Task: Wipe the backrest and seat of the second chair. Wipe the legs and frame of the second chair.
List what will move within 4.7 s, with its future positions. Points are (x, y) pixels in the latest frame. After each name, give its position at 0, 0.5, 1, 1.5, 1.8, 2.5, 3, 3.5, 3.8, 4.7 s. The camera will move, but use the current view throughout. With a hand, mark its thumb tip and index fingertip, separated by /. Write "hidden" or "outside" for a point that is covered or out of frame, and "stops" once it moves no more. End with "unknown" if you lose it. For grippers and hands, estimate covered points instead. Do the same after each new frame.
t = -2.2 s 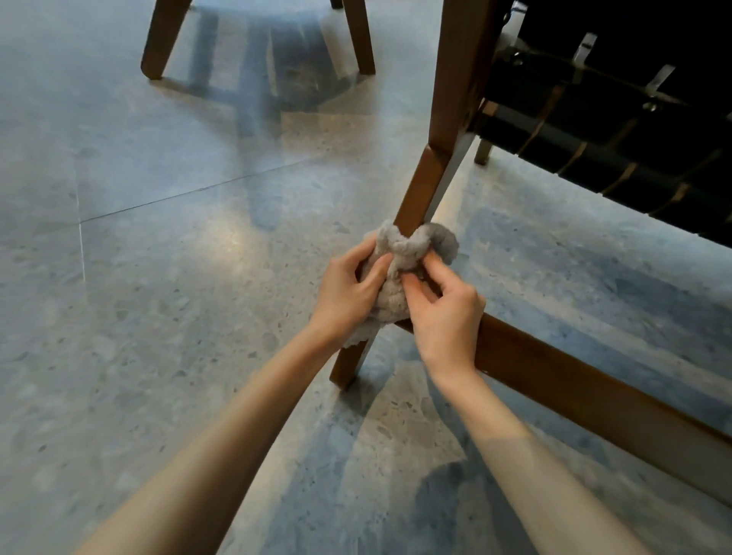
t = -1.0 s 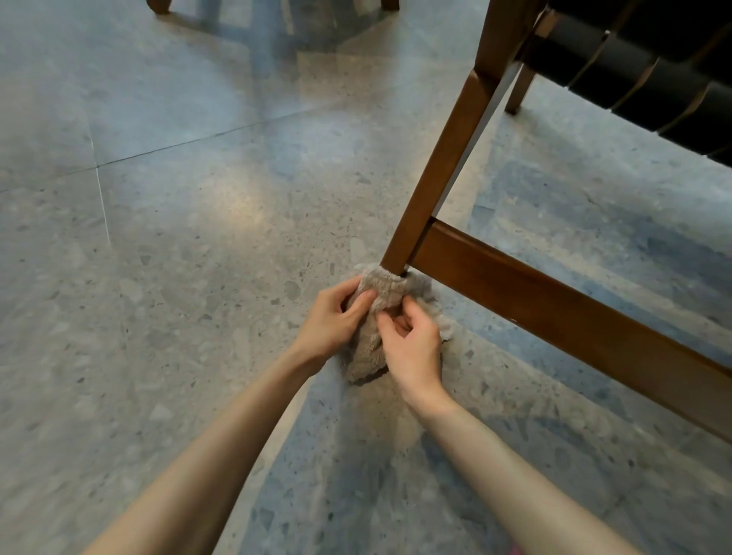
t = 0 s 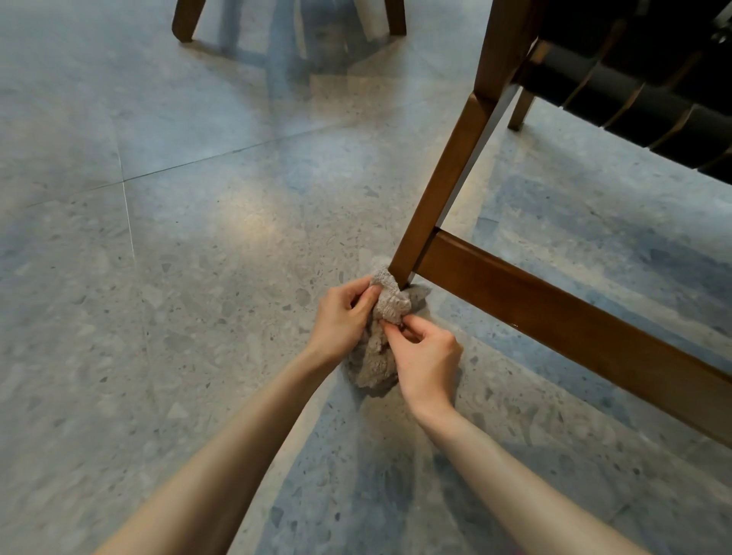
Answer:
gray fluffy cloth: (382, 325) (501, 82) (509, 37) outside hidden hidden outside (445, 57) outside hidden
left hand: (377, 284)/(386, 299) (456, 23)/(490, 6) outside unknown
right hand: (384, 317)/(383, 312) (523, 106)/(543, 67) (518, 44)/(547, 3) outside unknown

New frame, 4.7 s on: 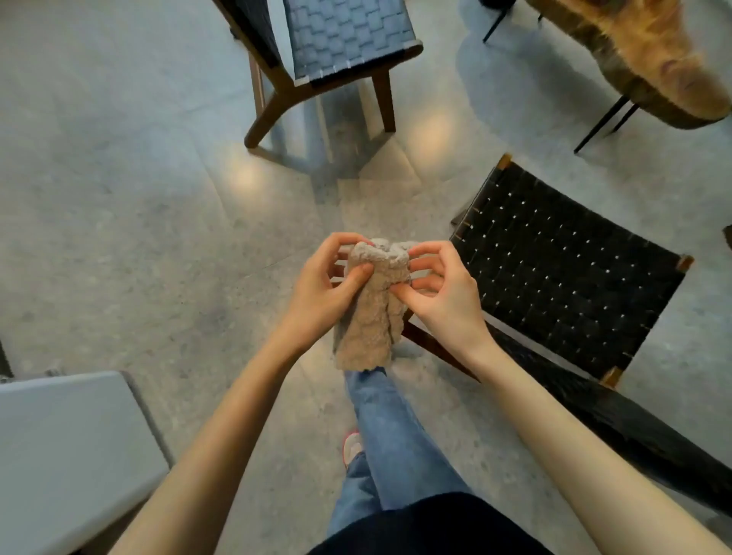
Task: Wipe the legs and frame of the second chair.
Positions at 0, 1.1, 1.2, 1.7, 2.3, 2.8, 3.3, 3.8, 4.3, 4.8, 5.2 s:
gray fluffy cloth: (373, 302) (401, 29) (406, 37) (430, 137) (448, 214) (462, 222) (492, 166) (494, 175) (471, 210) (439, 261) (434, 275)
left hand: (371, 264)/(371, 246) (415, 15)/(426, 5) (414, 28)/(429, 18) (445, 132)/(460, 118) (464, 202)/(462, 201) (470, 203)/(470, 202) (497, 147)/(501, 146) (486, 171)/(490, 164) (465, 208)/(465, 200) (435, 257)/(440, 247) (424, 273)/(427, 263)
right hand: (388, 282)/(409, 251) (422, 49)/(429, 53) (416, 54)/(423, 59) (431, 161)/(434, 167) (454, 234)/(457, 236) (478, 224)/(482, 222) (495, 169)/(511, 163) (482, 181)/(491, 179) (460, 218)/(464, 214) (425, 266)/(442, 264) (420, 273)/(434, 273)

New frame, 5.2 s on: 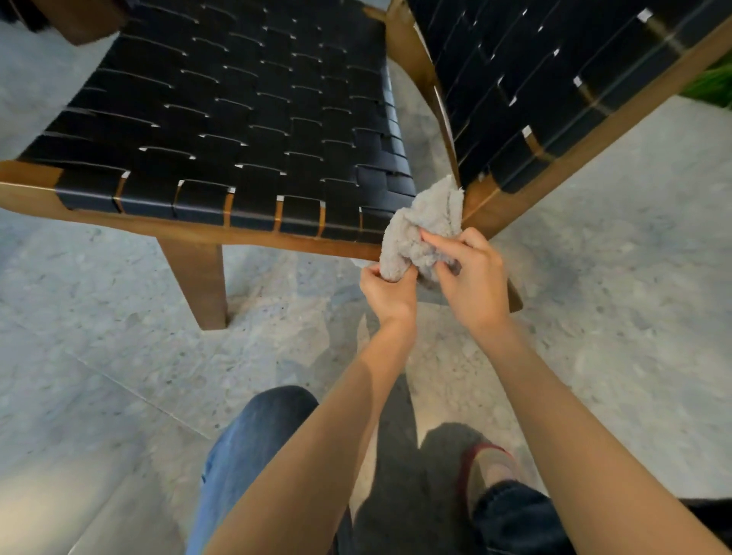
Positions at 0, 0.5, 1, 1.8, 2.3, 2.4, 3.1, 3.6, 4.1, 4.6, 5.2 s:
gray fluffy cloth: (421, 231) (291, 225) (73, 193) (203, 206) (388, 243) (416, 255) (540, 229) outside hidden outside outside
left hand: (414, 265)/(394, 267) (270, 242)/(236, 244) (38, 199)/outside (209, 237)/(170, 246) (376, 269)/(350, 268) (398, 277)/(374, 266) (530, 190)/(527, 156) outside unknown
right hand: (438, 261)/(427, 226) (316, 246)/(301, 206) (107, 203)/(86, 179) (239, 232)/(194, 194) (411, 260)/(400, 231) (438, 270)/(431, 244) (589, 206)/(612, 219) outside unknown

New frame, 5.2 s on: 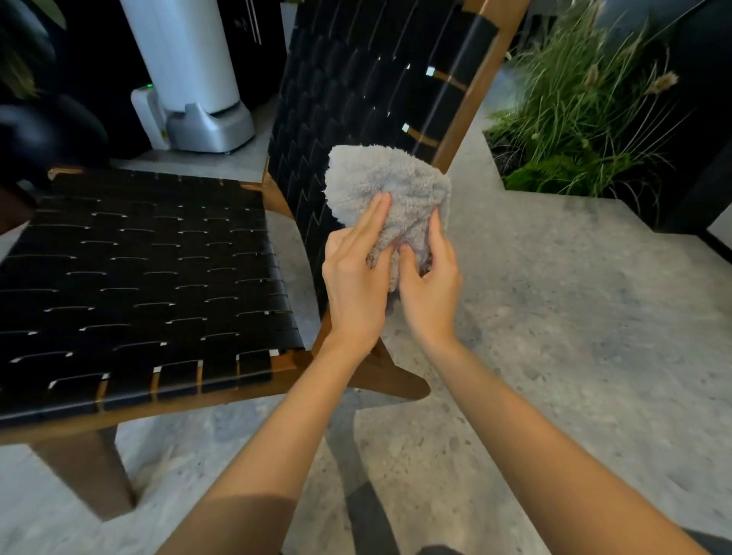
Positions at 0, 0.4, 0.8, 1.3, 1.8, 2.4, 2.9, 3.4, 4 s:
gray fluffy cloth: (389, 201) (360, 265) (340, 301) (324, 360) (353, 377) (411, 394) (385, 382) (261, 431) outside
left hand: (389, 243)/(373, 195) (358, 303)/(344, 261) (341, 340)/(329, 301) (334, 387)/(313, 360) (334, 379)/(328, 379) (413, 397)/(405, 395) (382, 390)/(376, 392) (244, 418)/(237, 405) outside
right hand: (405, 243)/(436, 204) (374, 298)/(383, 268) (354, 335)/(360, 310) (349, 380)/(349, 377) (346, 377)/(361, 342) (416, 387)/(405, 365) (386, 377)/(386, 354) (257, 400)/(284, 380) outside

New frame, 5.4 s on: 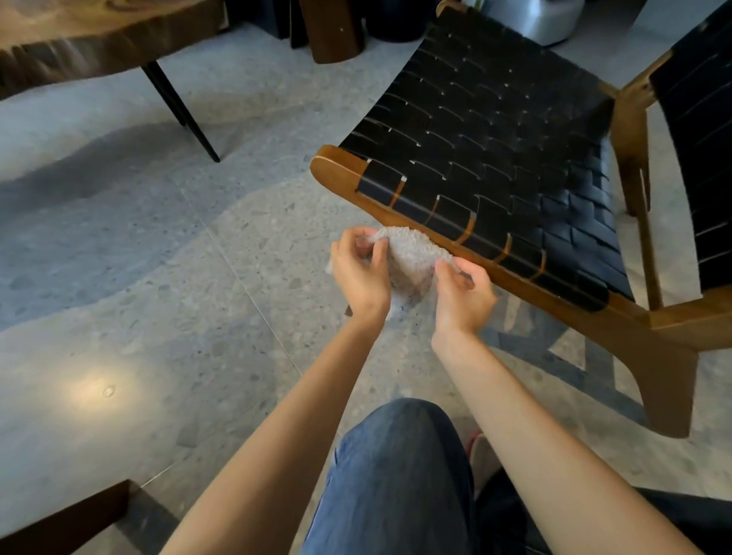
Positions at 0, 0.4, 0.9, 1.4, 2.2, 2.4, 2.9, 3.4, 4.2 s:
gray fluffy cloth: (405, 263) (405, 255) (382, 282) (365, 305) (406, 263) (410, 257) (439, 201) (436, 203) outside
left hand: (380, 239)/(376, 234) (399, 241)/(396, 254) (369, 287)/(373, 287) (350, 310)/(359, 291) (392, 253)/(389, 243) (398, 240)/(388, 230) (405, 187)/(410, 177) (427, 172)/(418, 152) outside
right hand: (440, 262)/(456, 258) (418, 254)/(425, 254) (387, 290)/(389, 284) (364, 310)/(371, 300) (416, 264)/(413, 265) (426, 259)/(420, 266) (458, 185)/(456, 187) (438, 163)/(443, 130) outside

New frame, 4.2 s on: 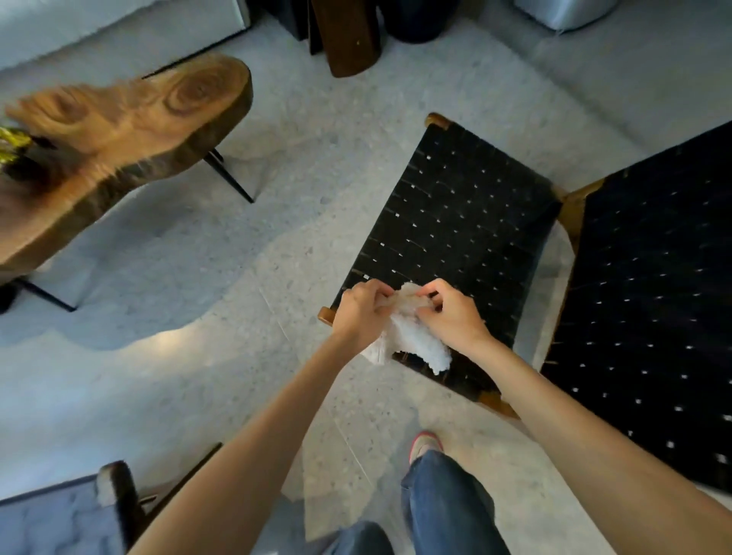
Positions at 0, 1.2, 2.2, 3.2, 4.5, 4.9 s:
gray fluffy cloth: (407, 327) (238, 78) (342, 35) (423, 144) (379, 228) (360, 266)
left hand: (382, 302)/(389, 293) (213, 38)/(230, 51) (352, 7)/(354, 13) (435, 124)/(435, 120) (390, 223)/(388, 206) (367, 267)/(366, 247)
right hand: (416, 307)/(414, 296) (248, 67)/(272, 72) (360, 42)/(366, 52) (433, 138)/(438, 140) (386, 229)/(391, 232) (369, 274)/(374, 276)

